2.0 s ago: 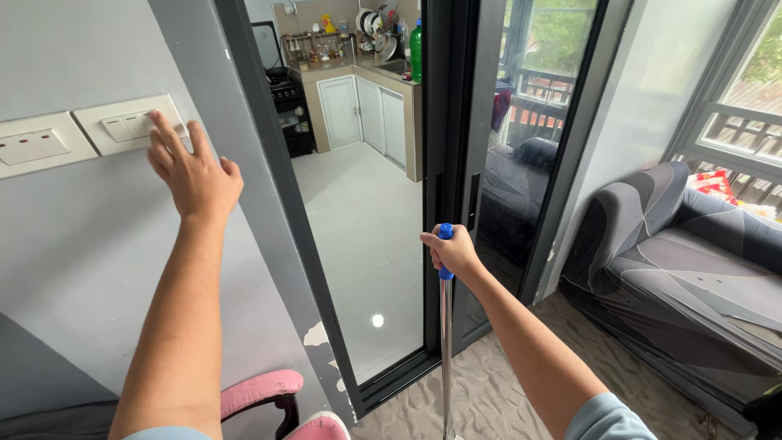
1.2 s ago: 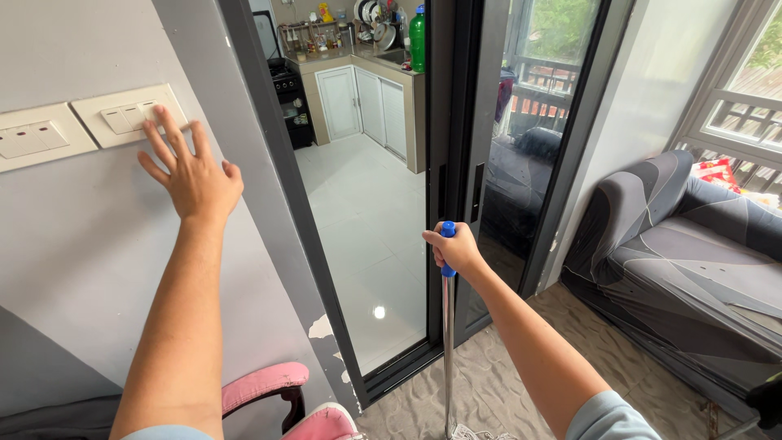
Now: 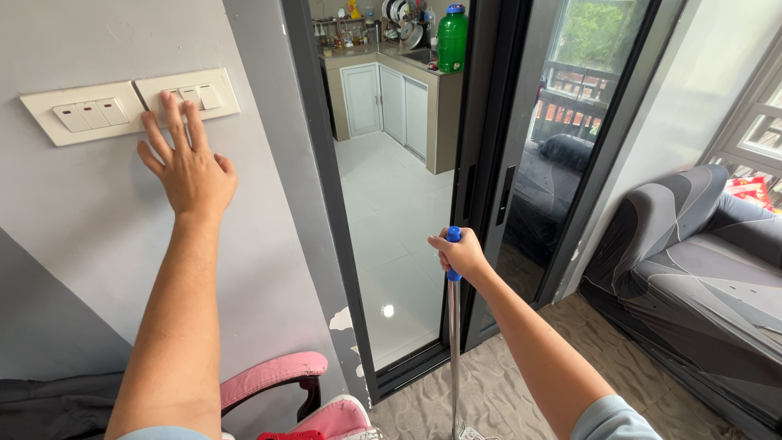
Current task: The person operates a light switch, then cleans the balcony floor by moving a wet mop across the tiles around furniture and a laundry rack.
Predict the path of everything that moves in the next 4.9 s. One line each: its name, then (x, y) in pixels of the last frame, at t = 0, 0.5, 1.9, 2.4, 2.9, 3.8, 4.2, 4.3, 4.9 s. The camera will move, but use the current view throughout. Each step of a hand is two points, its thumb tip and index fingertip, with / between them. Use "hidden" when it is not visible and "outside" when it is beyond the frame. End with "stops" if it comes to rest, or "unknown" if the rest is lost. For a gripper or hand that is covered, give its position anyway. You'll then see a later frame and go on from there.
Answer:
string mop with blue-tipped metal handle: (455, 336) (456, 337) (499, 350) (642, 372) (757, 377) (650, 334) (653, 351) (663, 371) outside
left hand: (216, 161)/(185, 105) (208, 155)/(177, 105) (537, 329)/(523, 321) (674, 376)/(662, 357) (654, 364)/(670, 336) (651, 302)/(692, 285) (652, 322)/(698, 309) (669, 341)/(719, 330) (662, 430)/(722, 438)
right hand: (430, 238)/(444, 251) (434, 237)/(445, 250) (514, 257)/(531, 271) (631, 307)/(651, 315) (772, 392)/(773, 400) (717, 340)/(703, 351) (732, 384)/(712, 392) (771, 417)/(742, 428) outside

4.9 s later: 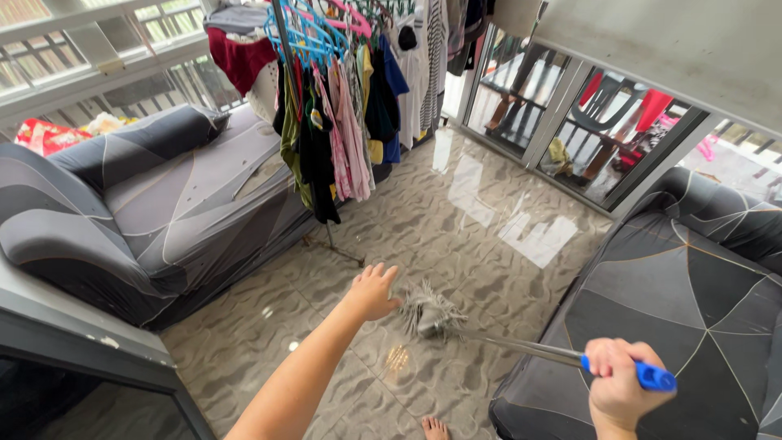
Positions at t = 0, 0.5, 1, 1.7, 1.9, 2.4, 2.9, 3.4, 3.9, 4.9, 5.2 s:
string mop with blue-tipped metal handle: (525, 347) (442, 240) (385, 231) (388, 287) (395, 329) outside outside outside (415, 398) (371, 337) (355, 394)
left hand: (399, 303)/(396, 265) (373, 331)/(365, 300) (280, 363)/(260, 335) outside outside unknown
right hand: (611, 344)/(612, 369) (468, 266)/(470, 265) (354, 251)/(368, 248) (306, 368)/(307, 352) outside/(303, 430) outside outside outside (413, 389)/(423, 378) (406, 356)/(408, 347) (423, 390)/(438, 388)

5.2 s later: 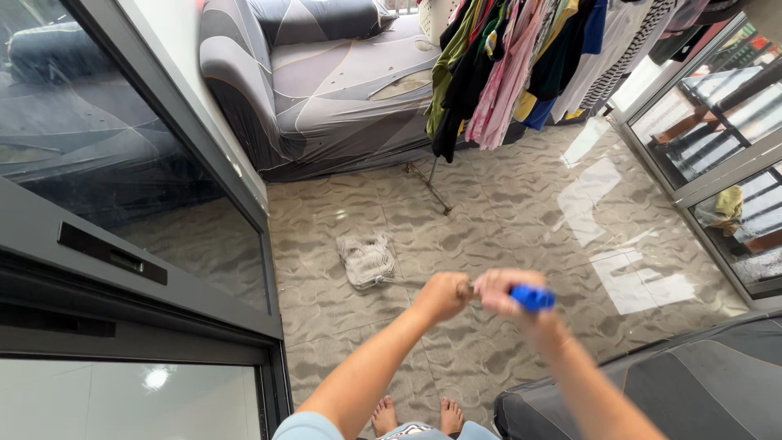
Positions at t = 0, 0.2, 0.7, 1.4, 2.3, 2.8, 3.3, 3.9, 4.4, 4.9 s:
string mop with blue-tipped metal handle: (415, 285) (405, 288) (368, 230) (447, 297) (358, 271) (295, 240) (332, 275) (359, 239) (338, 281) (335, 271)
left hand: (474, 286)/(466, 290) (453, 309)/(447, 307) (385, 308)/(367, 284) (506, 296)/(502, 299) (381, 298)/(366, 277) (322, 317)/(302, 293) (373, 318)/(373, 309) (313, 283)/(312, 245) (362, 297)/(376, 263) (366, 303)/(369, 287)
right hand: (485, 303)/(498, 311) (458, 327)/(473, 333) (385, 258)/(389, 260) (542, 294)/(540, 295) (385, 296)/(395, 304) (318, 287)/(329, 281) (308, 364)/(328, 355) (365, 302)/(374, 295) (322, 296)/(335, 295) (336, 319)/(348, 324)

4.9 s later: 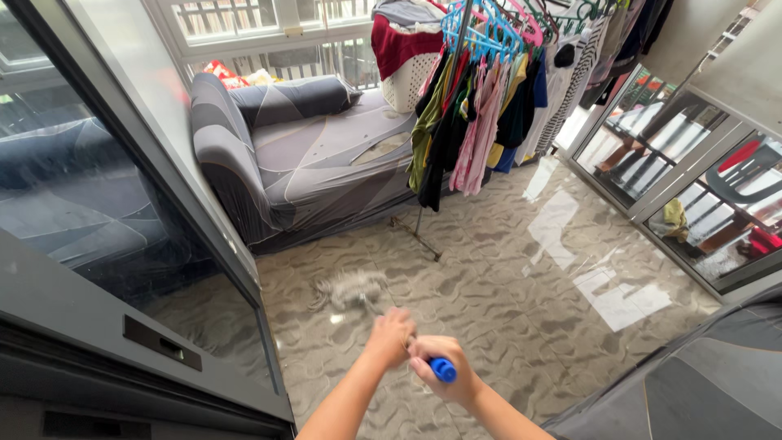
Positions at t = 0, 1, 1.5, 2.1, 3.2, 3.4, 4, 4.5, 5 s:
string mop with blue-tipped metal handle: (389, 321) (437, 321) (424, 282) (466, 324) (621, 311) (641, 309) (611, 236) (546, 272) (571, 246)
left hand: (414, 350)/(413, 335) (472, 366)/(474, 355) (433, 363)/(416, 329) (495, 355)/(500, 349) (661, 368)/(652, 347) (662, 366)/(653, 336) (520, 338)/(493, 326) (489, 240)/(477, 243) (531, 242)/(526, 258)
right hand: (415, 362)/(425, 366) (470, 381)/(488, 377) (440, 347)/(447, 344) (518, 355)/(530, 362) (690, 336)/(698, 347) (693, 346)/(700, 356) (575, 263)/(587, 263) (466, 284)/(468, 285) (507, 291)/(508, 284)

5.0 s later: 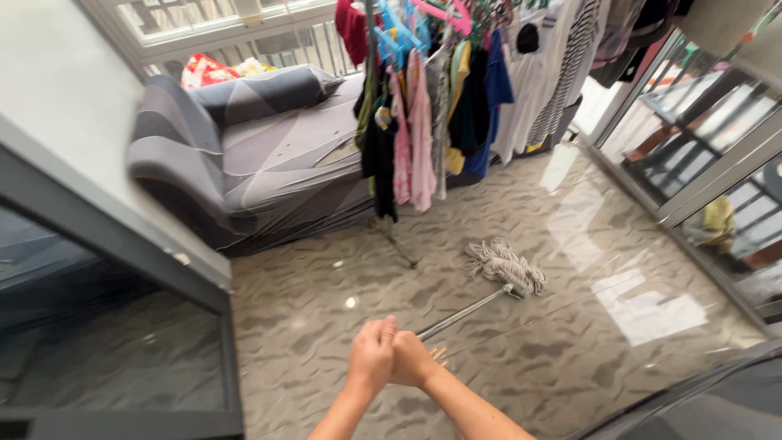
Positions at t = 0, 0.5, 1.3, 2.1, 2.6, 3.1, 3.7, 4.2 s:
string mop with blue-tipped metal handle: (458, 317) (579, 207) (478, 245) (595, 199) (471, 285) (370, 350) (510, 271) (657, 258)
left hand: (390, 319)/(392, 333) (437, 300)/(426, 299) (389, 220)/(396, 227) (449, 312)/(428, 292) (378, 312)/(359, 293) (228, 306)/(238, 301) (416, 241)/(401, 235) (445, 212)/(427, 204)
right hand: (375, 367)/(379, 358) (548, 245)/(557, 238) (395, 268)/(396, 262) (563, 245)/(570, 236) (371, 318)/(381, 308) (238, 372)/(244, 366) (418, 272)/(420, 268) (606, 293)/(620, 282)

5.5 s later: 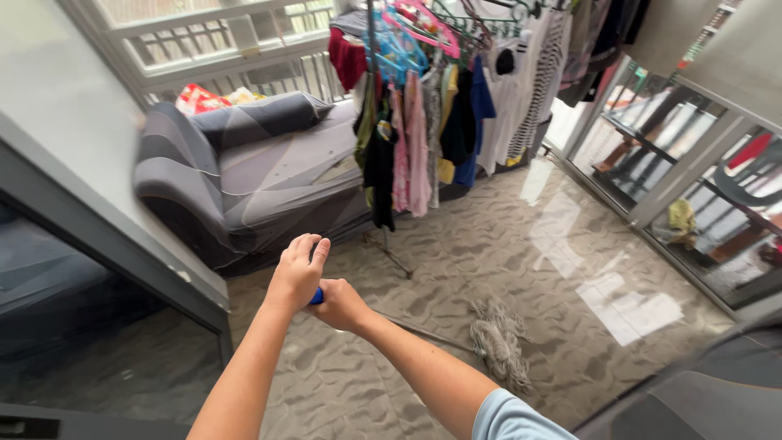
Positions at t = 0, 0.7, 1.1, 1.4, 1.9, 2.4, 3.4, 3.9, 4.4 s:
string mop with blue-tipped metal handle: (415, 330) (662, 312) (598, 327) (492, 345) (521, 364) (672, 332) (447, 407) (435, 434) (465, 382)
left hand: (325, 243)/(317, 238) (497, 336)/(482, 326) (458, 333)/(444, 329) (384, 281)/(379, 276) (417, 302)/(416, 323) (517, 370)/(508, 377) (321, 322)/(299, 332) (334, 421)/(323, 423) (373, 416)/(361, 416)
right hand: (303, 305)/(308, 298) (614, 354)/(621, 344) (517, 342)/(519, 338) (369, 334)/(377, 328) (403, 376)/(403, 360) (604, 352)/(614, 348) outside/(286, 427) outside outside

